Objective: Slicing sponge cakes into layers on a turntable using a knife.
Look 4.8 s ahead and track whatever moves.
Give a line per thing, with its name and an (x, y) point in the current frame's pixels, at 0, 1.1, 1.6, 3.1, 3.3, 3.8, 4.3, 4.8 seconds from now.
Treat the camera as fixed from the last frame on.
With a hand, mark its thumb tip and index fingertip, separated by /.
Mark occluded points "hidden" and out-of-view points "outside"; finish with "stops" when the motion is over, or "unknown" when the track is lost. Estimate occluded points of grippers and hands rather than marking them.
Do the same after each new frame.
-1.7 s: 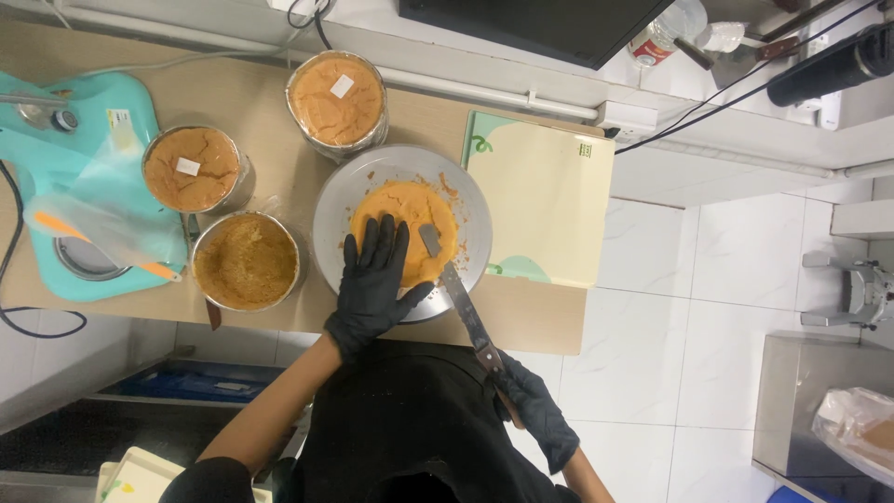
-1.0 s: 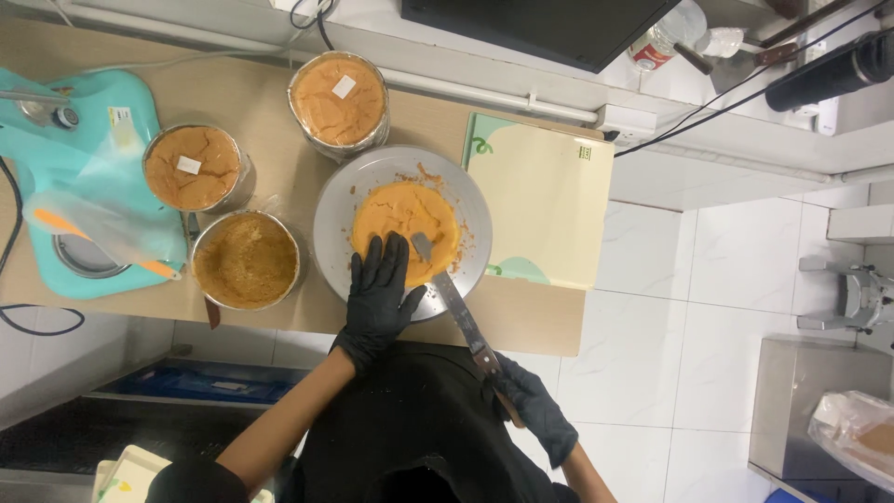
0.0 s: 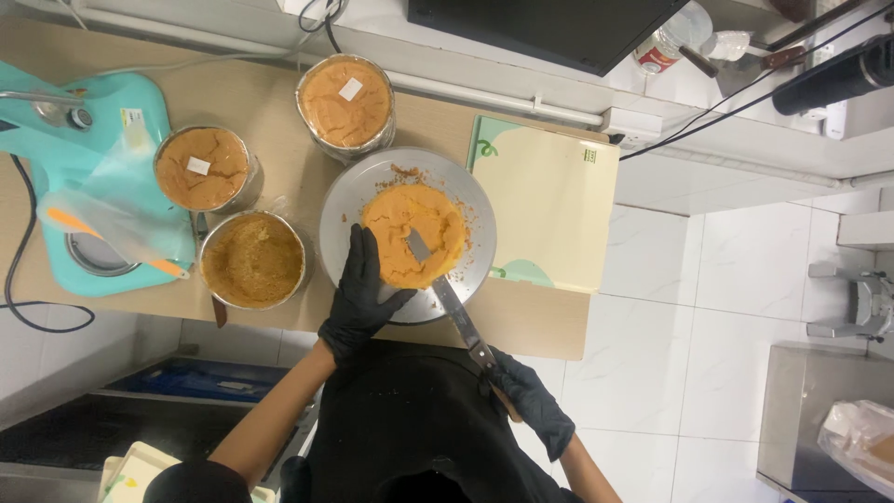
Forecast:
long serrated knife with wooden handle: (462, 323) (468, 343) (467, 340) (455, 326) (434, 318) (466, 300) (472, 293) (478, 301)
sponge crust trimmings: hidden hidden hidden hidden hidden (407, 220) (419, 220) (428, 232)
left hand: (411, 293)/(367, 232) (389, 284)/(348, 232) (405, 290)/(357, 235) (396, 306)/(358, 248) (400, 310)/(362, 257) (397, 260)/(353, 199) (416, 254)/(379, 183) (433, 262)/(387, 201)
right hand: (492, 382)/(485, 363) (501, 394)/(492, 372) (496, 391)/(489, 367) (486, 377)/(477, 365) (466, 358)/(455, 348) (501, 347)/(484, 342) (488, 354)/(487, 303) (501, 369)/(499, 315)

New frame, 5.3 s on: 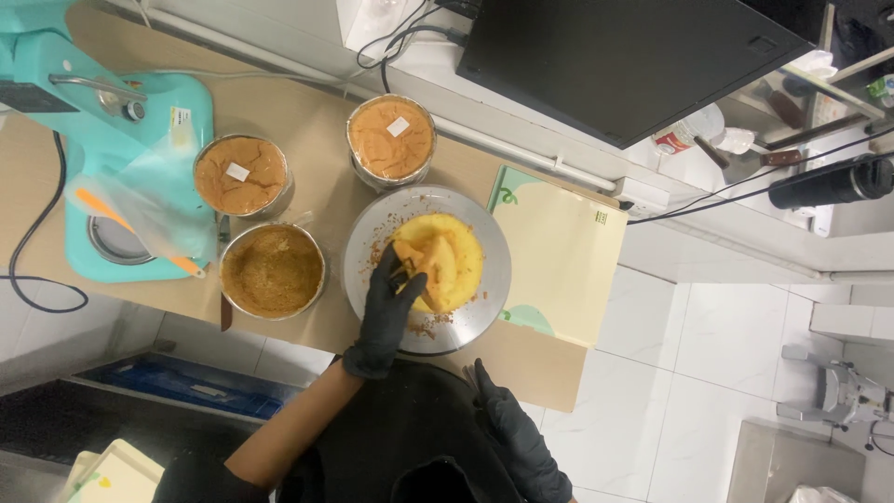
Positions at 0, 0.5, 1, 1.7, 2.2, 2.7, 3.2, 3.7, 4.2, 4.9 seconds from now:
long serrated knife with wooden handle: (469, 372) (446, 337) (438, 347) (450, 347) (425, 372) (433, 322) (484, 310) (490, 313) (506, 321) (484, 317)
sponge crust trimmings: (427, 267) (382, 260) (391, 256) (385, 266) (291, 272) (268, 267) stops
left hand: (421, 280)/(396, 248) (378, 277)/(368, 248) (388, 269)/(374, 238) (385, 272)/(369, 242) (285, 265)/(275, 246) (332, 229)/(333, 200) (351, 197)/(350, 190) (334, 267)/(341, 258) (403, 300)/(400, 249) (459, 291)/(470, 237)
right hand: (482, 415)/(482, 366) (481, 380)/(460, 354) (468, 423)/(467, 376) (481, 426)/(478, 377) (455, 392)/(438, 370) (467, 404)/(463, 355) (502, 407)/(507, 359) (508, 388)/(509, 350) (518, 371)/(513, 351) (494, 364)/(486, 346)

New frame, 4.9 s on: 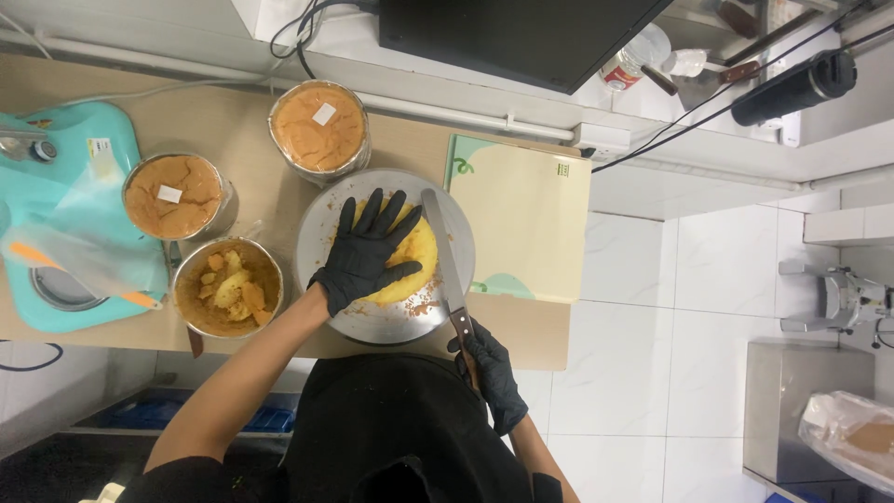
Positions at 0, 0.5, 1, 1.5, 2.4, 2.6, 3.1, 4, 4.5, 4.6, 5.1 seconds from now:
long serrated knife with wooden handle: (453, 291) (451, 285) (447, 298) (438, 299) (440, 295) (441, 313) (437, 313) (435, 307) (435, 300) (447, 309) (443, 306)
left hand: (416, 269)/(416, 212) (415, 282)/(416, 221) (420, 276)/(414, 216) (422, 267)/(402, 207) (422, 256)/(415, 202) (423, 252)/(408, 200) (424, 242)/(389, 196) (412, 243)/(385, 197) (407, 250)/(378, 194) (405, 250)/(388, 199) (393, 240)/(344, 195)
right hand: (470, 335)/(461, 318) (466, 329)/(456, 313) (466, 344)/(458, 326) (456, 343)/(449, 322) (465, 337)/(454, 318) (468, 362)/(464, 340) (463, 362)/(459, 341) (463, 356)/(454, 335) (463, 334)/(453, 313) (477, 353)/(468, 334) (476, 352)/(467, 332)

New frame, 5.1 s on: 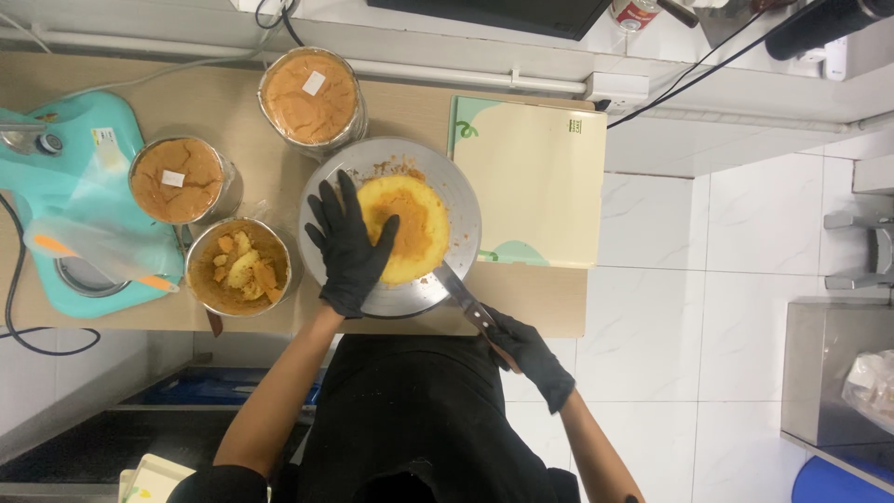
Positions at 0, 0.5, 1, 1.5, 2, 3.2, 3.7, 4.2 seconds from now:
long serrated knife with wooden handle: (454, 285) (447, 295) (455, 310) (432, 293) (422, 310) (484, 280) (450, 258) (449, 277)
round yellow sponge cake: (397, 231) (397, 231) (397, 230) (401, 219) (401, 219) (401, 219) (373, 218) (374, 221)
sponge layer with brown patch: hidden (397, 226) (397, 223) (398, 212) (409, 165) (531, 202) stops
left hand: (396, 221)/(342, 177) (366, 215)/(345, 189) (367, 234)/(333, 215) (323, 262)/(305, 235) (392, 168)/(393, 150) (460, 157)/(452, 109) (409, 251)/(408, 192) (414, 247)/(404, 187)
right hand: (489, 330)/(480, 311) (481, 341)/(475, 321) (494, 362)/(486, 339) (473, 338)/(463, 318) (492, 367)/(478, 347) (500, 331)/(497, 308) (470, 306)/(461, 287) (466, 316)/(458, 296)

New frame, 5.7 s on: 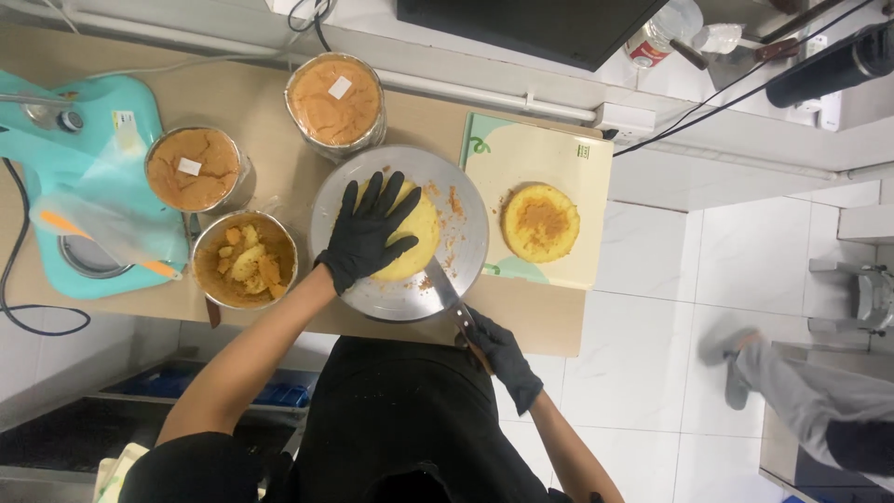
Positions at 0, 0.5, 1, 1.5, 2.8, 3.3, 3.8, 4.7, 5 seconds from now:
long serrated knife with wooden handle: (443, 286) (439, 302) (443, 298) (443, 313) (430, 290) (423, 282) (400, 269) (539, 238) (594, 256)
round yellow sponge cake: (388, 231) (386, 232) (388, 236) (399, 237) (410, 240) (408, 231) (408, 218) (408, 184) (423, 173)
left hand: (411, 243)/(415, 193) (414, 239)/(397, 189) (409, 245)/(407, 191) (418, 244)/(405, 194) (374, 246)/(348, 224) (381, 264)/(352, 241) (368, 271)/(361, 251) (388, 198)/(387, 188) (401, 193)/(394, 174)
right hand: (469, 330)/(460, 310) (464, 345)/(460, 322) (474, 344)/(466, 327) (468, 350)/(463, 328) (456, 327)/(446, 312) (451, 318)/(440, 300) (435, 306)/(424, 292) (549, 296)/(537, 279) (594, 310)/(582, 292)

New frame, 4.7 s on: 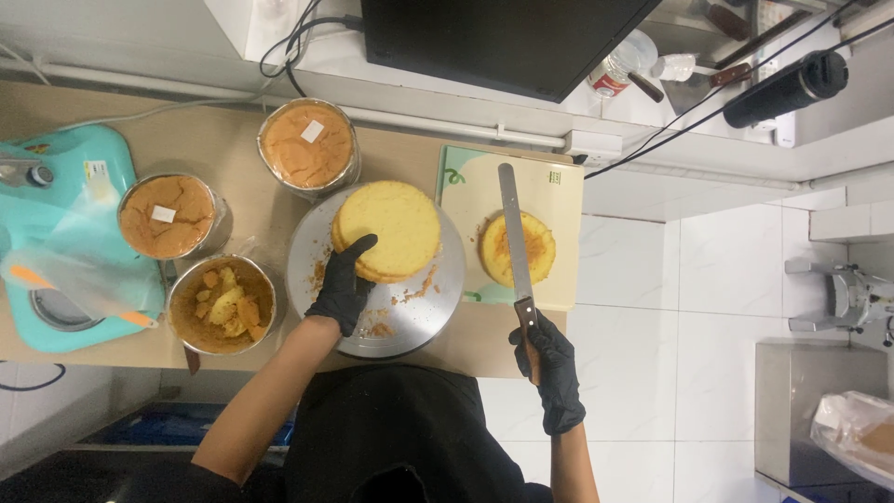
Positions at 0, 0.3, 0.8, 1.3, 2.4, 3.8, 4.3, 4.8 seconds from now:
long serrated knife with wooden handle: (521, 272) (576, 287) (639, 309) (625, 312) (520, 278) (509, 258) (507, 259) (509, 248)
round yellow sponge cake: (387, 231) (401, 220) (547, 243) (530, 253) (527, 265) stops
plastic-wrapped cake tin with sponge: (307, 147) (307, 147) (307, 147) (307, 147) (389, 200) (417, 305) (418, 313) (414, 316)
left hand: (370, 241)/(369, 229) (382, 236)/(375, 216) (529, 243)/(525, 230) (521, 262)/(480, 223) (342, 200)/(331, 167) (364, 301)/(367, 283) (366, 308)/(368, 285) (369, 300)/(357, 306)
right hand: (534, 330)/(522, 312) (578, 341)/(567, 322) (629, 359)/(621, 341) (621, 358)/(612, 345) (526, 335)/(507, 317) (477, 307)/(492, 301) (475, 312)/(489, 304) (494, 305)/(488, 287)

